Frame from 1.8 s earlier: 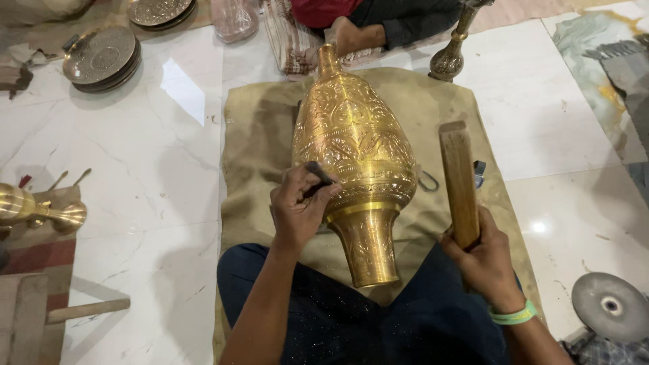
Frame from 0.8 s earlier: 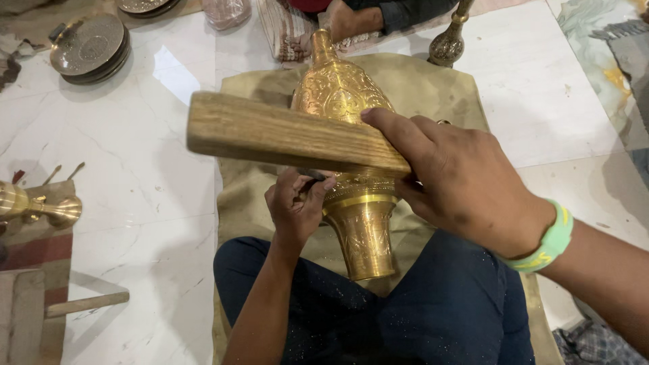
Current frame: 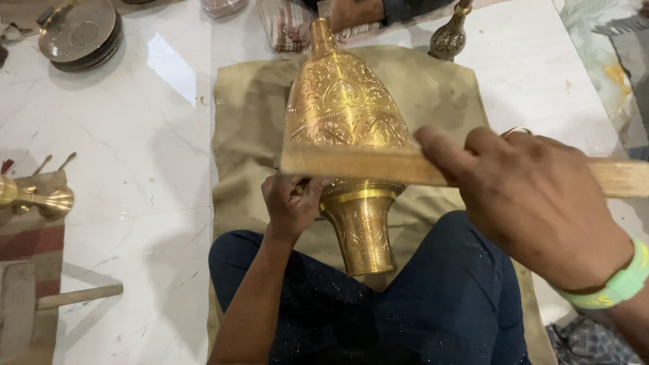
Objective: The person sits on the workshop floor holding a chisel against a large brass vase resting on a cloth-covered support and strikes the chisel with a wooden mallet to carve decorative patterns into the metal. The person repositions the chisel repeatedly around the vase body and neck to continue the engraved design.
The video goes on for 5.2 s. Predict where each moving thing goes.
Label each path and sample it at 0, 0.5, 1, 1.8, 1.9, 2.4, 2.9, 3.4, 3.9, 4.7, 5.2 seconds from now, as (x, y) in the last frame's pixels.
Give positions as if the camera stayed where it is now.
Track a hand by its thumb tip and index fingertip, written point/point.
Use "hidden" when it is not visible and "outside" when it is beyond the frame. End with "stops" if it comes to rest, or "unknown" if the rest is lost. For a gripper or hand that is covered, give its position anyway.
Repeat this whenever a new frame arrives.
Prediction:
dark steel chisel: (304, 181) (309, 176) (311, 166) hidden hidden hidden hidden (299, 169) (296, 182) (285, 172) (279, 166)
flat wooden mallet stick: (426, 168) (413, 162) (428, 172) (392, 163) (402, 167) (395, 178) (391, 190) (380, 154) (382, 155) (358, 164) (418, 176)
left hand: (329, 174)/(310, 157) (332, 173)/(314, 161) (326, 176)/(309, 156) (313, 183)/(285, 176) (313, 186)/(283, 177) (310, 188)/(299, 187) (309, 187)/(295, 185) (320, 177)/(291, 152) (321, 177)/(296, 155) (323, 182)/(304, 166) (296, 175)/(284, 163)
right hand: (459, 174)/(427, 130) (462, 182)/(440, 130) (482, 201)/(459, 144) (426, 156)/(365, 121) (405, 170)/(359, 120) (435, 180)/(374, 129) (440, 190)/(379, 142) (457, 178)/(433, 118) (456, 160)/(421, 114) (457, 193)/(414, 133) (471, 216)/(464, 162)

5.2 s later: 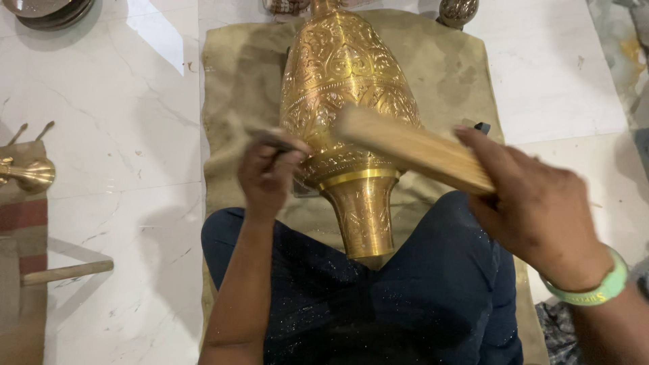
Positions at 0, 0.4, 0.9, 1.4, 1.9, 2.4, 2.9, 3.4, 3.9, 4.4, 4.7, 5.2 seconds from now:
dark steel chisel: (276, 141) (253, 123) hidden hidden hidden hidden (323, 144) (360, 134) (368, 136) stops
flat wooden mallet stick: (426, 154) (510, 281) (515, 267) (515, 267) (515, 267) (515, 267) (508, 273) (503, 222) (550, 152) (503, 164) (464, 169) (554, 161)
left hand: (294, 151)/(280, 138) (256, 120)/(258, 111) (295, 43)/(327, 48) (297, 53)/(332, 59) (292, 29)/(309, 43) (280, 95)/(290, 89) (336, 165)/(328, 126) (361, 157)/(358, 127) (363, 156)/(369, 129) stops
right hand: (474, 196)/(471, 140) (489, 294)/(513, 283) (408, 227)/(391, 214) (383, 250)/(382, 225) (391, 240)/(352, 226) (392, 228)/(378, 213) (494, 269)/(503, 272) (446, 238)/(469, 219) (470, 208)/(491, 170) (479, 212)/(506, 153) (487, 217)/(508, 162) (486, 199)/(515, 174)

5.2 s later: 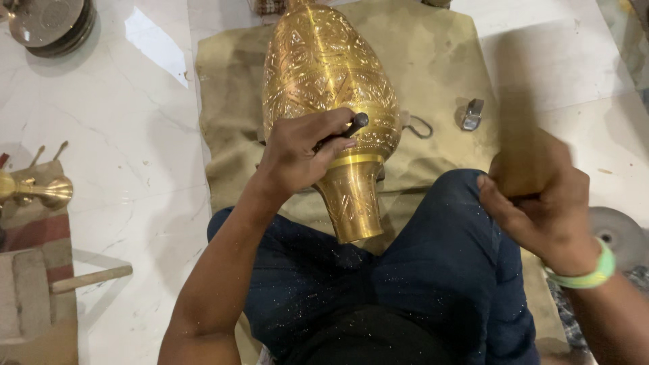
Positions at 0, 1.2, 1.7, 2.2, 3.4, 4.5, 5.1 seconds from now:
dark steel chisel: (356, 124) (346, 136) (340, 110) (350, 117) (363, 116) (299, 196) hidden
flat wooden mallet stick: (519, 122) (429, 150) (472, 180) (546, 38) (516, 85) (499, 187) (497, 201)
left hand: (353, 143)/(353, 116) (349, 147)/(348, 125) (349, 134)/(337, 99) (355, 134)/(349, 102) (362, 133)/(364, 99) (328, 214)/(313, 181) unknown
right hand: (478, 174)/(504, 145) (475, 195)/(486, 133) (439, 216)/(457, 194) (452, 139)/(479, 90) (467, 144)/(491, 127) (474, 223)/(499, 194) (484, 221)/(489, 207)

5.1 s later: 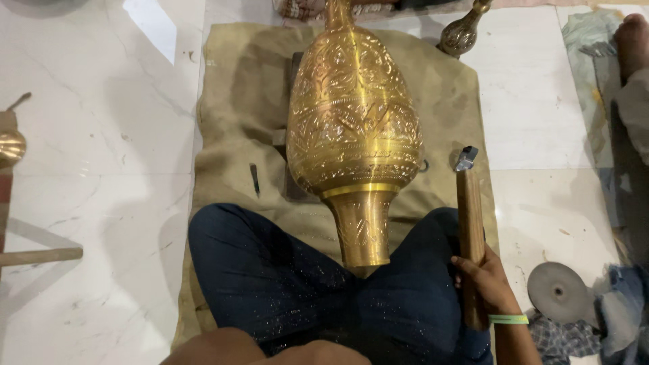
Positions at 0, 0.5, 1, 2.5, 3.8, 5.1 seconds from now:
flat wooden mallet stick: (472, 243) (476, 243) (500, 223) (458, 200) (438, 197) (457, 210)
right hand: (453, 259)/(459, 246) (457, 258)/(462, 247) (452, 254)/(470, 245) (481, 218)/(474, 166) (464, 197)/(421, 149) (432, 197)/(373, 154)

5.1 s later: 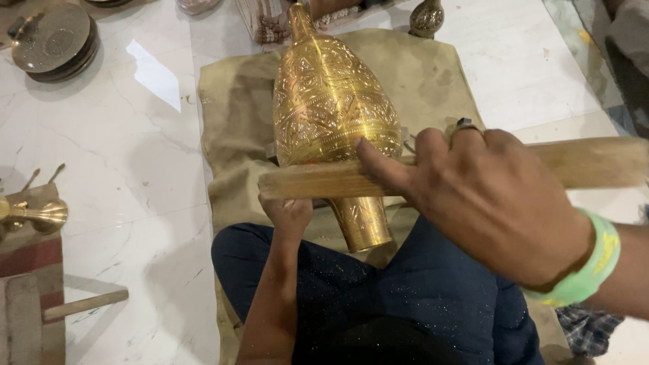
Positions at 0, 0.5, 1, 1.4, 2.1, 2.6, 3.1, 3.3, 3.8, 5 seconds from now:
dark steel chisel: hidden hidden (296, 181) (295, 185) (294, 186) hidden hidden hidden (248, 182) hidden
flat wooden mallet stick: (446, 174) (410, 178) (386, 186) (377, 191) (378, 189) (422, 181) (422, 181) (424, 180) (448, 122) (513, 260)
left hand: (312, 174)/(307, 168) (304, 185)/(295, 171) (310, 182)/(300, 173) (314, 185)/(303, 172) (315, 182)/(309, 175) (311, 195)/(294, 180) (303, 195)/(291, 180) (299, 193)/(294, 182) (258, 180)/(242, 173) (280, 52)/(311, 56)
right hand: (421, 169)/(355, 141) (420, 171)/(360, 141) (396, 177)/(329, 142) (414, 180)/(345, 157) (395, 182)/(333, 158) (394, 182)/(327, 164) (381, 185)/(308, 159) (373, 186)/(302, 163) (466, 177)/(475, 125) (380, 235)/(370, 216)

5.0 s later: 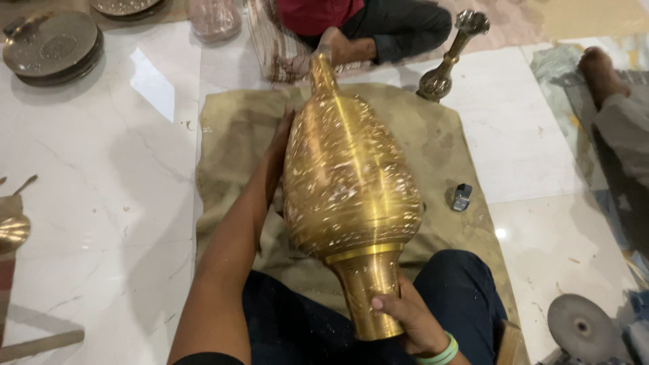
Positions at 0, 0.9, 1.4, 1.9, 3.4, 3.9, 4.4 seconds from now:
large engraved brass vase: (352, 193) (363, 202) stops
dark steel chisel: hidden (241, 158) (350, 185) (379, 207) (371, 211) (346, 220) (351, 219)
flat wooden mallet stick: (510, 345) (536, 345) (551, 345) (452, 256) (440, 220) (409, 231) (419, 230)
left hand: (292, 96)/(320, 101) (251, 166)/(255, 158) (363, 215)/(357, 182) (371, 222)/(379, 195) (366, 225)/(364, 211) (363, 226)/(363, 210) (356, 225)/(356, 211)
right hand: (376, 300)/(363, 271) (465, 309)/(488, 285) (537, 327)/(541, 317) (436, 292)/(455, 272) (459, 257)/(465, 204) (457, 257)/(464, 204) (454, 257)/(453, 203)

